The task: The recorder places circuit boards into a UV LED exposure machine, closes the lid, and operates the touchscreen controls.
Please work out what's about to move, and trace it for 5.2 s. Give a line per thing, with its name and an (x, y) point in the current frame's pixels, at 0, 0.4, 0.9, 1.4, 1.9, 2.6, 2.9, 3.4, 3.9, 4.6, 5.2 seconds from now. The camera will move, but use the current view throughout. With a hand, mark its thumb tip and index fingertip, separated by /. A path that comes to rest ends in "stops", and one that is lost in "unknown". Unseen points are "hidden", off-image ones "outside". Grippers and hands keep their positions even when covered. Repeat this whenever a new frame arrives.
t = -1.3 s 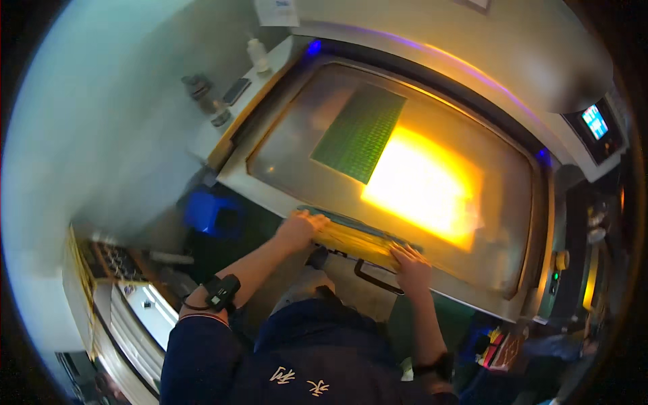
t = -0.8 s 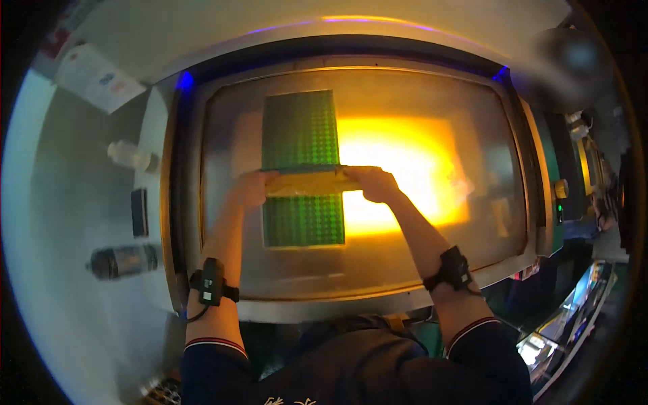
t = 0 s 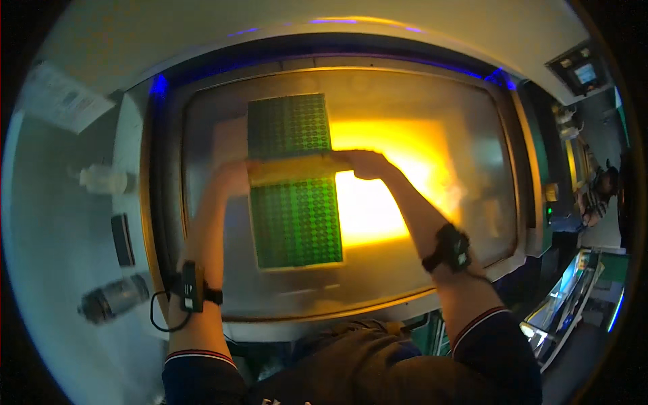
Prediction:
long yellow squeegee: (299, 166) (312, 292) (311, 257) (303, 115) (302, 133) (352, 296) (405, 284) (419, 273) (416, 283) (417, 284) (293, 197)
left hand: (233, 187)/(248, 168) (269, 315)/(278, 289) (260, 275)/(274, 250) (247, 131)/(263, 109) (251, 144)/(265, 121) (312, 313)/(317, 296) (370, 302)/(376, 279) (382, 297)/(393, 277) (383, 311)/(394, 284) (386, 309)/(393, 284) (245, 226)/(250, 203)
right hand: (345, 167)/(320, 155) (361, 300)/(346, 284) (362, 261)/(346, 245) (354, 121)/(332, 106) (349, 131)/(332, 118) (394, 296)/(377, 284) (441, 284)/(434, 272) (523, 222)/(531, 208) (527, 214)/(542, 213) (520, 212)/(527, 209) (397, 333)/(415, 320)

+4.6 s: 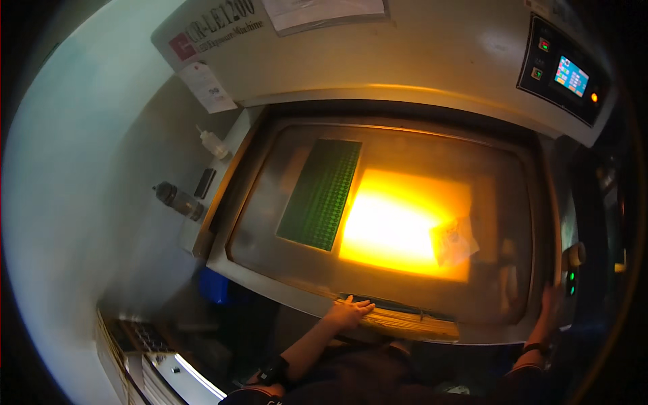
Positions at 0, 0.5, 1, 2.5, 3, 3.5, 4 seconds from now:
long yellow squeegee: (400, 320) (322, 206) (365, 213) (398, 289) stops
glass exposure frame with black handle: (385, 218) (385, 218) (394, 233) hidden hidden hidden hidden
glass exposure frame with black handle: hidden hidden hidden (389, 139) (378, 172) (353, 210) (307, 198)
left hand: (357, 324)/(374, 306) (284, 213)/(294, 202) (320, 224)/(334, 214) (309, 356)/(311, 345) (274, 341)/(279, 329) (260, 302)/(267, 296) (294, 220)/(280, 212)
right hand: (548, 286)/(557, 284) (363, 367)/(389, 365) (364, 341)/(390, 331) (421, 298)/(419, 283) (376, 261)/(386, 248) (359, 338)/(381, 338) (353, 303)/(364, 317)

